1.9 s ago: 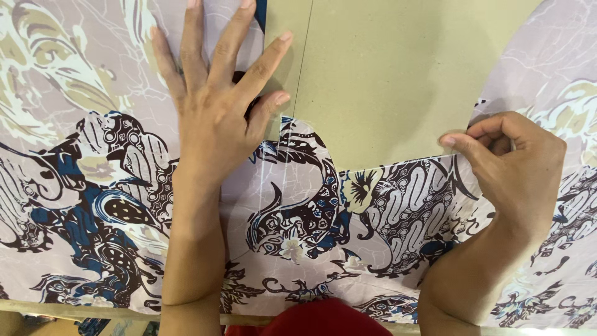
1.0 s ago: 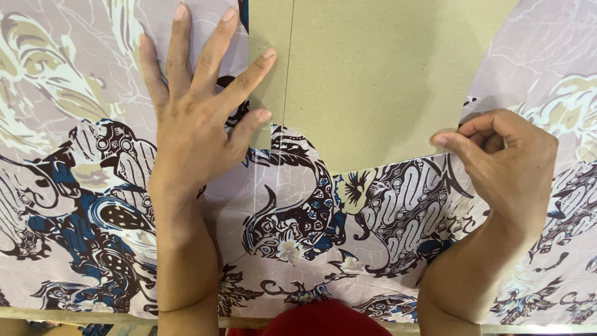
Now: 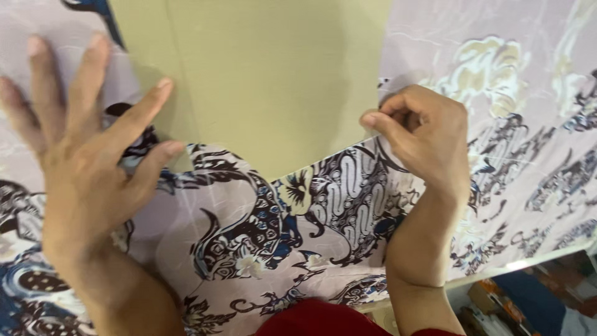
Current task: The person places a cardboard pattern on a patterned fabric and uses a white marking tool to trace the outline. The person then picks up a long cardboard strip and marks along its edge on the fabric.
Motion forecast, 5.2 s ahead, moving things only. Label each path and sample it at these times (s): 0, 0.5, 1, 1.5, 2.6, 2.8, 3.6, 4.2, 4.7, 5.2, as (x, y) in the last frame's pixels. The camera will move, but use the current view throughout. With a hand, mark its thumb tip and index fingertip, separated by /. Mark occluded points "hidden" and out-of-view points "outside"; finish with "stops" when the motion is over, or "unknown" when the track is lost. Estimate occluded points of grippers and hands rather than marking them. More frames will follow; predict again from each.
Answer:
white tailor's chalk: hidden hidden hidden (428, 113) (430, 115) (429, 115) (432, 108) (433, 120) (245, 138) (168, 133)
left hand: (185, 144)/(167, 93) (182, 144)/(167, 95) (189, 139)/(171, 88) (183, 136)/(168, 83) (186, 141)/(171, 87) (185, 144)/(175, 91) (191, 135)/(185, 93) (189, 124)/(189, 91) (164, 129)/(174, 88) (174, 124)/(180, 92)
right hand: (368, 112)/(383, 114) (376, 111)/(394, 114) (379, 111)/(396, 114) (374, 111)/(395, 90) (373, 114)/(398, 95) (373, 113)/(399, 96) (376, 107)/(399, 89) (387, 111)/(413, 86) (250, 138)/(242, 130) (195, 135)/(161, 130)

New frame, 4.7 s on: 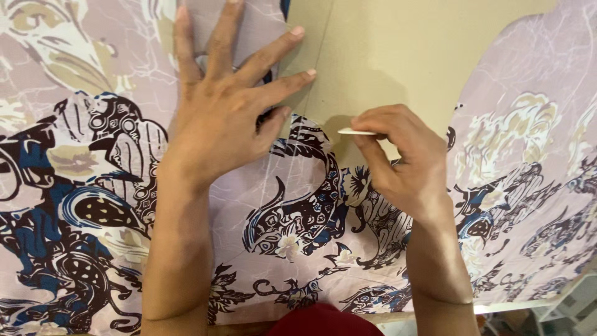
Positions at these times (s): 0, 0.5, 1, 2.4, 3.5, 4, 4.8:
white tailor's chalk: (355, 132) (287, 113) (290, 113) (317, 130) (331, 160) (363, 181) (327, 173)
left hand: (287, 109)/(312, 77) (283, 108)/(305, 81) (286, 111)/(310, 85) (274, 111)/(300, 84) (273, 112)/(296, 86) (276, 107)/(296, 80) (277, 105)/(292, 72)
right hand: (357, 133)/(359, 124) (309, 120)/(292, 109) (315, 128)/(294, 112) (327, 131)/(323, 116) (335, 163)/(337, 155) (374, 186)/(375, 182) (335, 179)/(331, 172)

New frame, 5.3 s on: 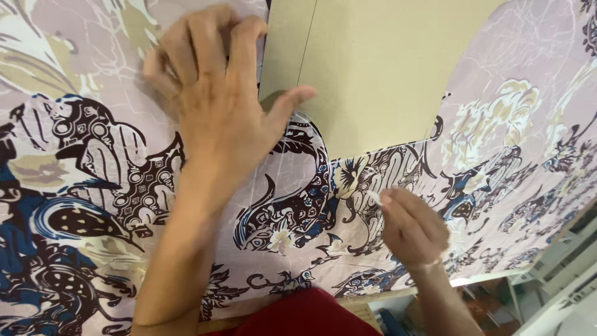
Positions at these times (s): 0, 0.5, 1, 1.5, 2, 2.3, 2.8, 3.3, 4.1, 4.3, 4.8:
brown cardboard pattern piece: (364, 65) (341, 76) (165, 39) (94, 103) outside outside outside outside hidden hidden hidden
white tailor's chalk: (375, 198) (360, 211) (357, 209) (359, 211) (356, 231) (343, 260) hidden hidden hidden hidden hidden
left hand: (306, 94)/(256, 37) (221, 58)/(191, 68) outside (20, 15)/(44, 7) (179, 288)/(192, 282) outside/(282, 330) outside outside outside outside unknown
right hand: (386, 197)/(383, 199) (360, 208)/(372, 205) (360, 208)/(367, 205) (360, 210)/(369, 208) (362, 231)/(363, 232) (353, 265)/(342, 254) outside outside outside outside unknown

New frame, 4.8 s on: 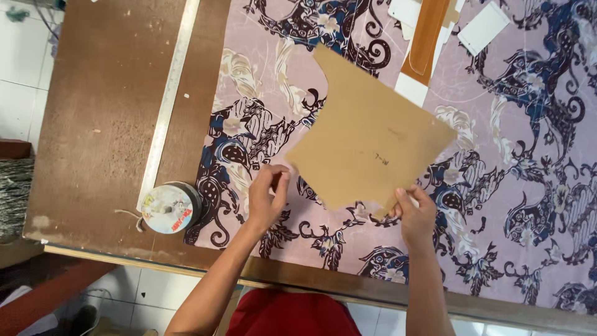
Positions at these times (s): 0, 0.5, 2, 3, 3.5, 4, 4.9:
brown cardboard pattern piece: (368, 135) (342, 67) (350, 79) (354, 87) stops
white tailor's chalk: hidden hidden (391, 107) (399, 108) (403, 111) (398, 114) (398, 114)
left hand: (288, 177)/(288, 174) (347, 120)/(347, 96) (347, 110)/(343, 84) (345, 107)/(347, 87) (345, 107)/(350, 93) (349, 113)/(351, 94) (347, 113)/(352, 93)
right hand: (399, 190)/(395, 192) (373, 101)/(371, 104) (378, 103)/(378, 105) (386, 103)/(388, 105) (389, 106)/(390, 112) (385, 109)/(388, 113) (383, 110)/(387, 112)

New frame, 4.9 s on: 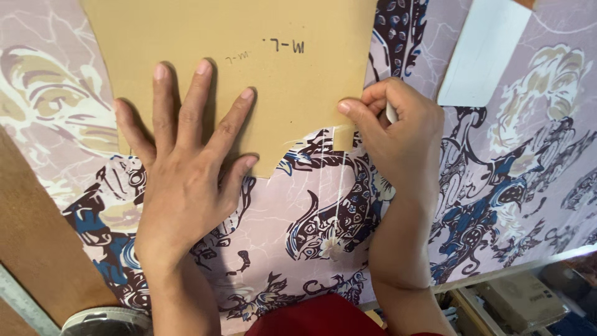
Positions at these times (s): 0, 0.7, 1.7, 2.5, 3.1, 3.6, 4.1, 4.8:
brown cardboard pattern piece: (243, 56) (234, 56) (227, 45) (224, 57) (230, 52) (240, 46) (228, 54) (234, 58)
white tailor's chalk: (391, 113) (387, 104) (370, 116) (367, 121) (376, 116) (381, 123) (379, 109) (382, 106)
left hand: (256, 158)/(251, 94) (254, 167)/(249, 95) (242, 156)/(238, 96) (250, 157)/(238, 89) (253, 161)/(227, 88) (254, 158)/(232, 84) (253, 143)/(234, 78) (256, 146)/(233, 79)
right hand: (349, 101)/(362, 106) (341, 95)/(357, 97) (327, 105)/(343, 106) (325, 110)/(339, 114) (335, 107)/(350, 110) (337, 111)/(352, 114) (343, 94)/(353, 101) (340, 94)/(354, 99)

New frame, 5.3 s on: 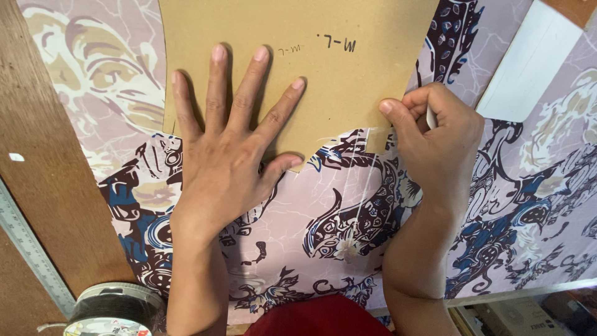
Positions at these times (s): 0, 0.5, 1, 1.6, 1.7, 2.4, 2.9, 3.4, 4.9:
white tailor's chalk: (431, 117) (434, 112) (402, 118) (353, 143) (350, 143) (369, 132) (356, 141) (343, 141) (316, 227)
left hand: (304, 165)/(304, 84) (308, 158)/(317, 100) stops
right hand: (391, 101)/(400, 111) (392, 100)/(415, 90) (404, 110)/(409, 100) (368, 149)/(363, 140) (366, 151)/(360, 141) (383, 147)/(374, 133) (373, 149)/(366, 141) (364, 157)/(352, 141) (329, 229)/(324, 224)

